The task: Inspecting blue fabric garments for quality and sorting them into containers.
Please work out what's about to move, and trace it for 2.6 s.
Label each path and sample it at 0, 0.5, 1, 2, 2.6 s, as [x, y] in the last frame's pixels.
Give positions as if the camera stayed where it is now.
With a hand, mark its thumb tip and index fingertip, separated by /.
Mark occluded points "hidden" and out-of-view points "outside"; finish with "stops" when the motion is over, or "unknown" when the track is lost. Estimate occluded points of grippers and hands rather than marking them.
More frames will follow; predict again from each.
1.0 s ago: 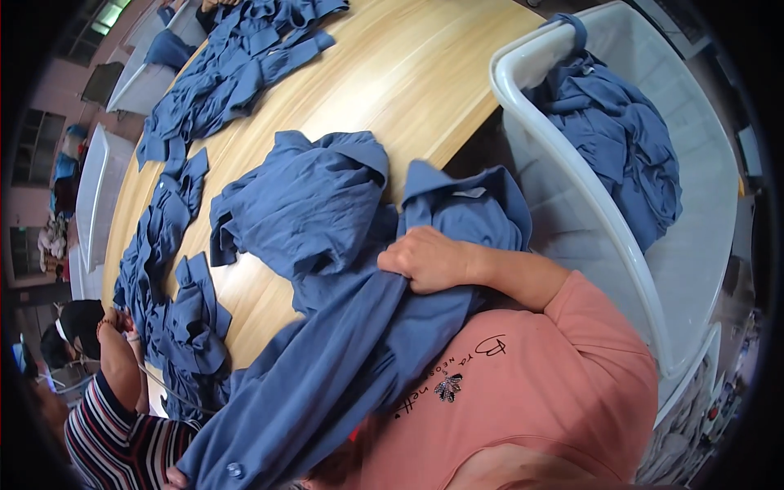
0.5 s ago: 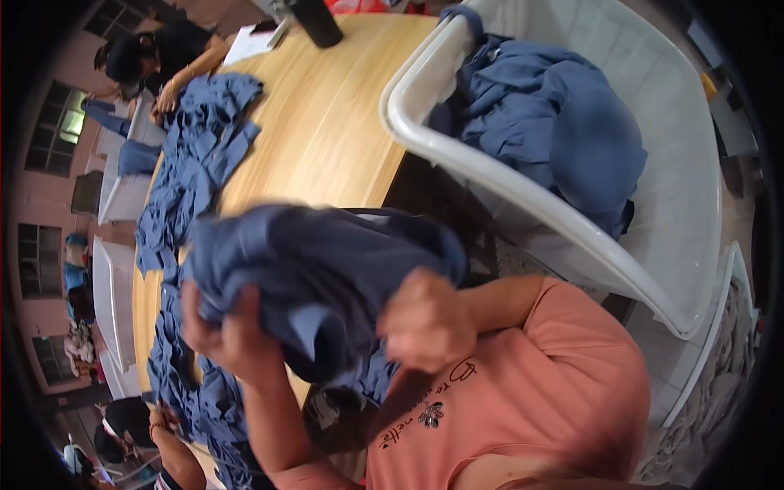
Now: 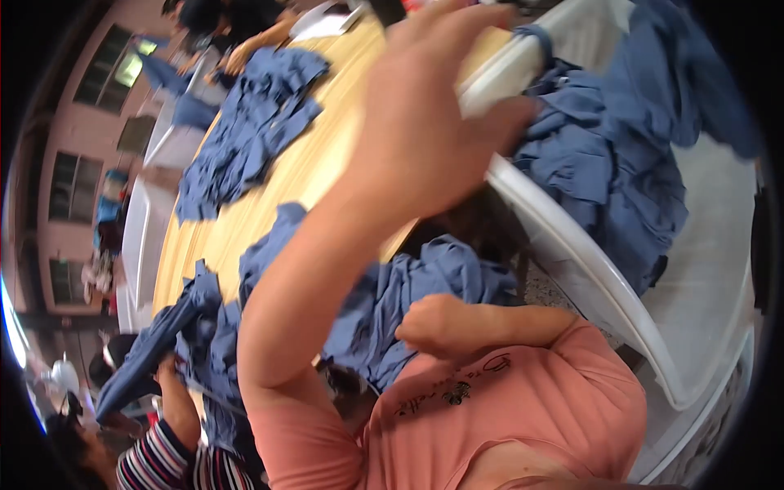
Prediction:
blue fabric garment: [674, 80] [567, 169] stops
blue fabric garment: [279, 243] [298, 270] [313, 266] [315, 286] [338, 269]
left hand: [504, 95]/[482, 8] [268, 289]/[246, 293] [298, 286]/[272, 275] [293, 349]/[278, 346] [328, 269]/[301, 242]
right hand: [413, 352]/[414, 341] [365, 276]/[344, 236] [361, 272]/[360, 278] [363, 302]/[348, 296] [427, 244]/[409, 242]

